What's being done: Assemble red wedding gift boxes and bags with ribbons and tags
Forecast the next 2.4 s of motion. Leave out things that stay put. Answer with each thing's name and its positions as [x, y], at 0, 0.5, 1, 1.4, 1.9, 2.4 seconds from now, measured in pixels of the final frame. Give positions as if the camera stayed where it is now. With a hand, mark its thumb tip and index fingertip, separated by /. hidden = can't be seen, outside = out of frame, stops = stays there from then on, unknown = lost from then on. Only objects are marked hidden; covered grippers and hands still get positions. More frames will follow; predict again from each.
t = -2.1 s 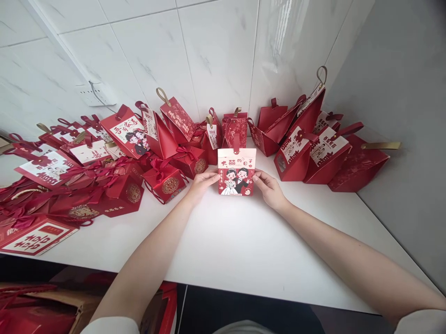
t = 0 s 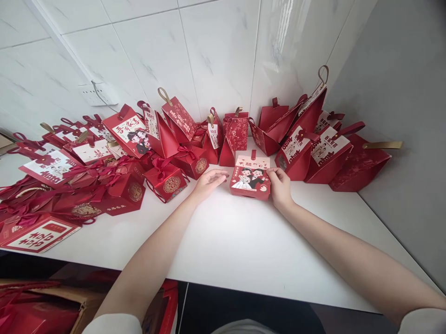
red gift box with cartoon bride and groom and cream flap: [251, 177] [258, 174] [254, 172] [242, 185] [244, 182] [242, 173]
left hand: [226, 177]/[228, 173] [229, 182]/[231, 181] [235, 186]/[236, 175] [239, 200]/[237, 172] [230, 194]/[231, 177] [227, 189]/[226, 168]
right hand: [267, 169]/[267, 174] [272, 166]/[271, 170] [272, 168]/[273, 167] [247, 195]/[253, 179] [253, 182]/[251, 183] [260, 174]/[251, 169]

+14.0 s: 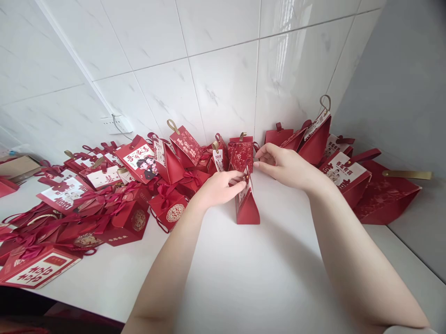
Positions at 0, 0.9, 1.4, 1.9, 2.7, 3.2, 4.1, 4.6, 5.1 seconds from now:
left hand: [249, 184]/[252, 180] [247, 183]/[246, 184] [239, 175]/[236, 183] [243, 173]/[240, 178] [243, 178]/[238, 182] [240, 178]/[239, 182] [250, 182]/[242, 182] [236, 176]/[239, 175] [241, 175]/[240, 177]
right hand: [255, 165]/[258, 163] [247, 165]/[247, 163] [251, 173]/[253, 170] [250, 177]/[251, 179] [249, 176]/[253, 180] [251, 176]/[248, 181] [246, 169]/[243, 168] [252, 173]/[248, 174] [250, 174]/[247, 178]

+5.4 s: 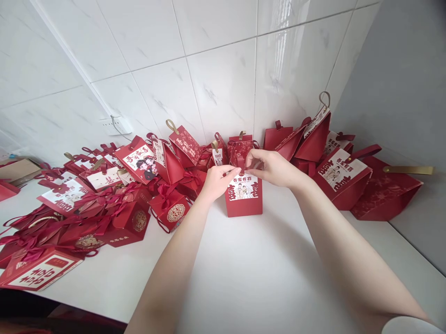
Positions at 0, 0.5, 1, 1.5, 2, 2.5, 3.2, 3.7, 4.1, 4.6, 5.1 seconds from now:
left hand: [241, 169]/[242, 175] [239, 168]/[240, 175] [238, 169]/[240, 176] [238, 169]/[239, 175] [239, 173]/[239, 173] [239, 173]/[237, 177] [238, 185]/[240, 181] [240, 179]/[239, 181] [238, 179]/[240, 176] [234, 174]/[238, 172] [242, 177]/[239, 176]
right hand: [248, 172]/[245, 170] [242, 175]/[236, 176] [242, 174]/[235, 177] [246, 172]/[236, 175] [244, 169]/[246, 174] [243, 173]/[245, 175] [248, 179]/[247, 180] [247, 179]/[251, 182] [247, 177]/[247, 179] stops

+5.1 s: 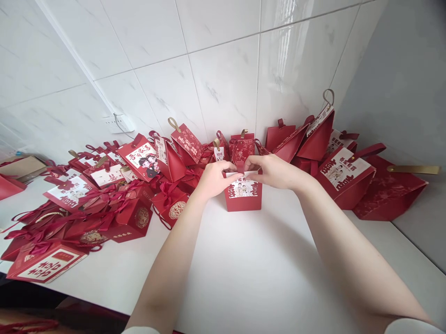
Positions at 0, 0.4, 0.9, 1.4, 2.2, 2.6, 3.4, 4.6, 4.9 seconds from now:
red window gift box with white illustrated flap: [244, 191] [245, 195] [245, 193] [244, 194] [245, 189] [245, 192] [245, 191] [253, 185] [253, 186]
left hand: [244, 175]/[240, 174] [243, 176]/[242, 179] [240, 180]/[237, 179] [242, 180]/[238, 178] [238, 174]/[241, 168] [240, 179]/[241, 170] [237, 174]/[241, 171] [243, 203]/[244, 189] [241, 204]/[244, 190]
right hand: [250, 176]/[247, 174] [250, 175]/[247, 172] [247, 176]/[253, 179] [246, 176]/[255, 181] [251, 167]/[246, 168] [250, 171]/[248, 174] [250, 169]/[248, 174] [266, 195]/[264, 189] [267, 199]/[261, 191]

